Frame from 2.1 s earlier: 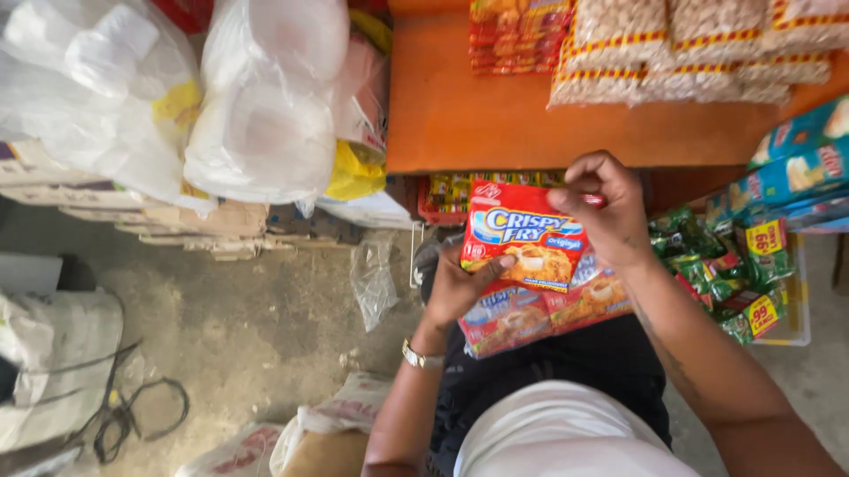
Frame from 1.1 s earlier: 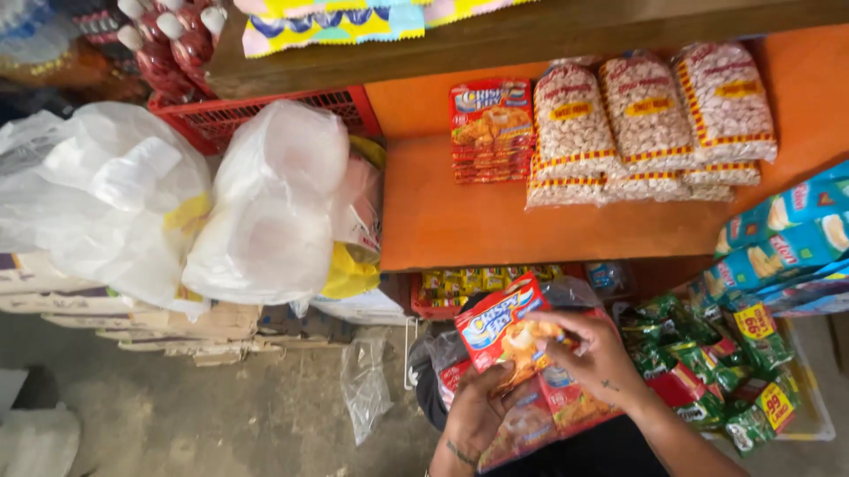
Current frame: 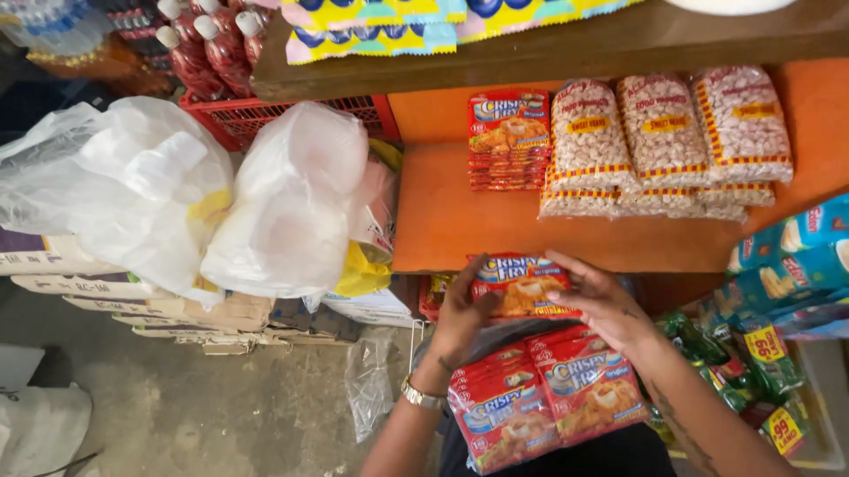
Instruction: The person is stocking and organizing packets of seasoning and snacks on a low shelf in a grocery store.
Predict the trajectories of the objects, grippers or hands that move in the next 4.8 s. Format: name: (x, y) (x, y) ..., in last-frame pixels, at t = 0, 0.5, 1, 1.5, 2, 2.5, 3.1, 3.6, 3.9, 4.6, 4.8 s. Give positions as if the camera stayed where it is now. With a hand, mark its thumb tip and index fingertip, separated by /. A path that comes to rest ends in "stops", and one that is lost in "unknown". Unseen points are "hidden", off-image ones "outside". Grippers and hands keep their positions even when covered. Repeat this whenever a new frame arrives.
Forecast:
red Crispy Fry packet: (523, 286) (503, 148) (507, 141) (512, 135) (517, 128) stops
red Crispy Fry packet: hidden hidden hidden hidden hidden (551, 351) (539, 343) (523, 314) (503, 313) (524, 314) (525, 297)
clear plastic bag of Crispy Fry packets: (544, 391) (544, 391) (544, 391) (544, 391) (543, 373) (535, 389) (556, 394) stops
left hand: (497, 297)/(485, 259) (478, 168)/(471, 147) (489, 160)/(481, 153) (480, 180)/(478, 169) (523, 350)/(522, 347) (542, 376)/(535, 353) (503, 323)/(498, 324) (503, 341)/(493, 324) (480, 334)/(469, 321) (497, 333)/(485, 325) (496, 313)/(480, 297)
right hand: (552, 298)/(541, 259) (535, 155)/(530, 119) (511, 166)/(510, 157) (514, 177)/(514, 167) (570, 334)/(565, 328) (560, 380)/(549, 342) (554, 357)/(545, 336) (532, 326)/(532, 311) (514, 329)/(525, 309) (530, 324)/(554, 290) (540, 302)/(558, 273)

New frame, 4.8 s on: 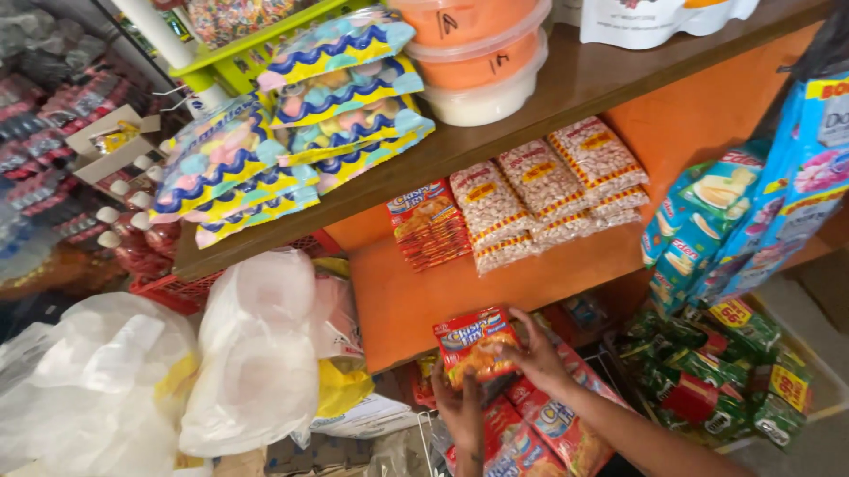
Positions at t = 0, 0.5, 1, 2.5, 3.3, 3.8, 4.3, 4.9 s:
red Crispy Fry packet: (476, 346) (457, 312) (454, 297) (443, 281) stops
red Crispy Fry packet: hidden hidden hidden hidden hidden (494, 413) (467, 364) (467, 315)
clear plastic bag of Crispy Fry packets: (537, 421) (537, 421) (537, 421) (517, 423) (516, 419) (527, 421) (531, 434) (531, 434)
left hand: (467, 370)/(450, 360) (455, 341)/(431, 321) (486, 324)/(460, 295) (500, 384)/(493, 371) (511, 430)/(492, 406) (501, 422)/(497, 416) (461, 375)/(394, 360) (449, 345)/(437, 313)
right hand: (500, 345)/(508, 312) (486, 321)/(477, 286) (482, 326)/(470, 299) (510, 390)/(505, 364) (529, 424)/(504, 387) (525, 455)/(512, 421) (500, 367)/(489, 360) (493, 333)/(486, 303)

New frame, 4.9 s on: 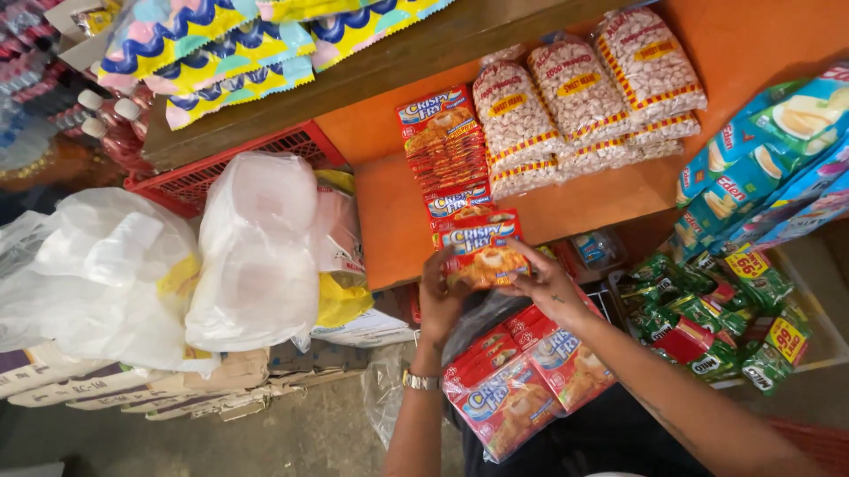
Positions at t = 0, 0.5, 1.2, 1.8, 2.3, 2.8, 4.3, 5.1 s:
red Crispy Fry packet: (483, 250) (483, 252) (462, 223) (463, 225) (465, 226) (464, 225) (450, 217) (450, 217)
red Crispy Fry packet: hidden hidden hidden hidden hidden hidden (543, 342) (493, 312)
left hand: (459, 279)/(449, 245) (459, 284)/(452, 254) (442, 250)/(438, 227) (443, 254)/(438, 226) (444, 256)/(437, 227) (443, 255)/(438, 226) (550, 378)/(541, 351) (470, 319)/(449, 297)
right hand: (509, 273)/(505, 240) (521, 276)/(507, 241) (498, 247)/(485, 215) (498, 247)/(487, 216) (498, 246)/(488, 215) (497, 244)/(487, 214) (564, 374)/(552, 351) (516, 320)/(519, 269)

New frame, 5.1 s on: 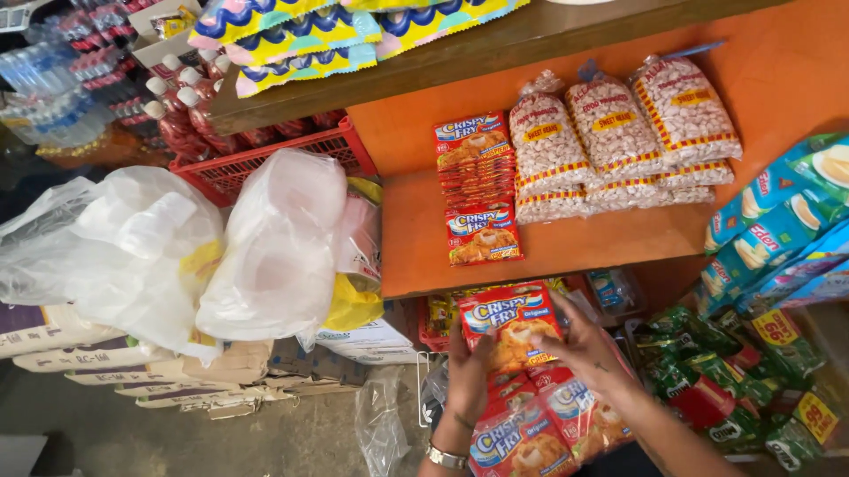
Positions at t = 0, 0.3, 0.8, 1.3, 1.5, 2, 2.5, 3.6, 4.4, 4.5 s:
red Crispy Fry packet: (511, 327) (505, 324) (502, 307) (487, 281) (468, 235) (470, 231) (468, 237) (472, 230) stops
red Crispy Fry packet: hidden hidden hidden hidden hidden hidden hidden (525, 367) (533, 337) (511, 327)
clear plastic bag of Crispy Fry packets: (544, 413) (544, 413) (544, 413) (544, 413) (544, 413) (544, 413) (544, 413) (533, 400) (527, 389) (527, 389)
left hand: (487, 331)/(468, 309) (478, 338)/(454, 306) (485, 333)/(481, 302) (473, 305)/(462, 273) (453, 264)/(446, 228) (464, 253)/(455, 220) (473, 254)/(476, 228) (514, 367)/(508, 361) (527, 358)/(520, 345) (506, 346)/(505, 338)
right hand: (534, 336)/(540, 289) (542, 324)/(543, 274) (558, 305)/(543, 297) (519, 296)/(509, 264) (502, 262)/(490, 230) (500, 256)/(485, 235) (475, 276)/(480, 236) (544, 366)/(542, 355) (561, 329)/(574, 302) (566, 329)/(589, 274)

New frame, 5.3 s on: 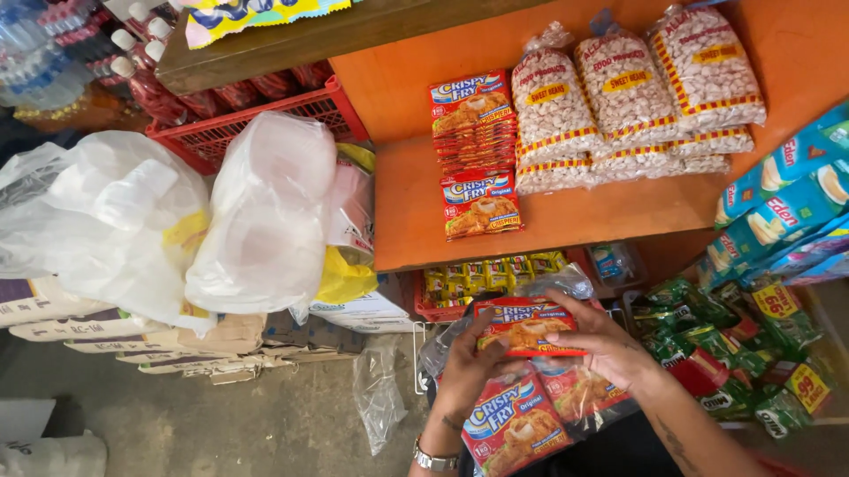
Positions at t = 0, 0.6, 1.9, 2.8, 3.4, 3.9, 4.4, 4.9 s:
red Crispy Fry packet: (528, 326) (519, 322) (490, 202) (489, 205) (490, 207) (488, 215) stops
left hand: (501, 340)/(494, 311) (496, 330)/(494, 302) (473, 226)/(469, 201) (467, 231)/(463, 203) (469, 231)/(459, 203) (468, 151)/(458, 119) (453, 153)/(460, 134) (454, 157)/(461, 136)
right hand: (556, 334)/(548, 294) (543, 336)/(529, 299) (516, 223)/(514, 187) (517, 224)/(516, 192) (518, 227)/(516, 195) (503, 147)/(501, 114) (518, 146)/(506, 130) (519, 143)/(505, 130)

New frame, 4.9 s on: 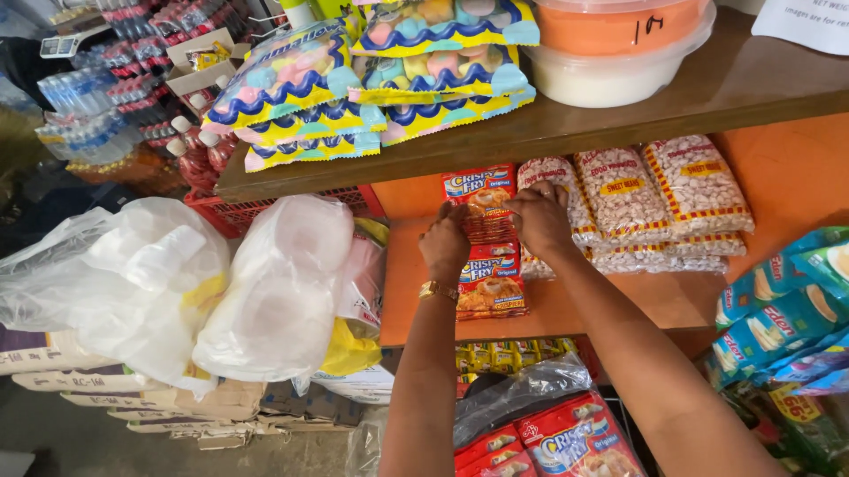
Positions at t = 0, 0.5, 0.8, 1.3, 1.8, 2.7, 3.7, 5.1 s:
red Crispy Fry packet: (480, 192) (478, 192) (478, 191) (476, 190) (472, 189) (453, 196) stops
red Crispy Fry packet: hidden hidden hidden hidden hidden hidden (499, 432) (482, 263)
clear plastic bag of Crispy Fry packets: (541, 432) (541, 432) (541, 432) (541, 432) (541, 432) (541, 432) (516, 460) (529, 443)
left hand: (458, 226)/(466, 208) (457, 226)/(465, 210) (455, 227)/(465, 209) (457, 227)/(465, 209) (466, 238)/(451, 199) (490, 323)/(483, 276) (494, 457)/(493, 452) (470, 299)/(464, 267)
right hand: (518, 218)/(506, 207) (516, 218)/(506, 207) (514, 216)/(507, 209) (517, 216)/(506, 209) (511, 222)/(505, 205) (506, 334)/(502, 327) (531, 453)/(507, 433) (507, 285)/(502, 252)

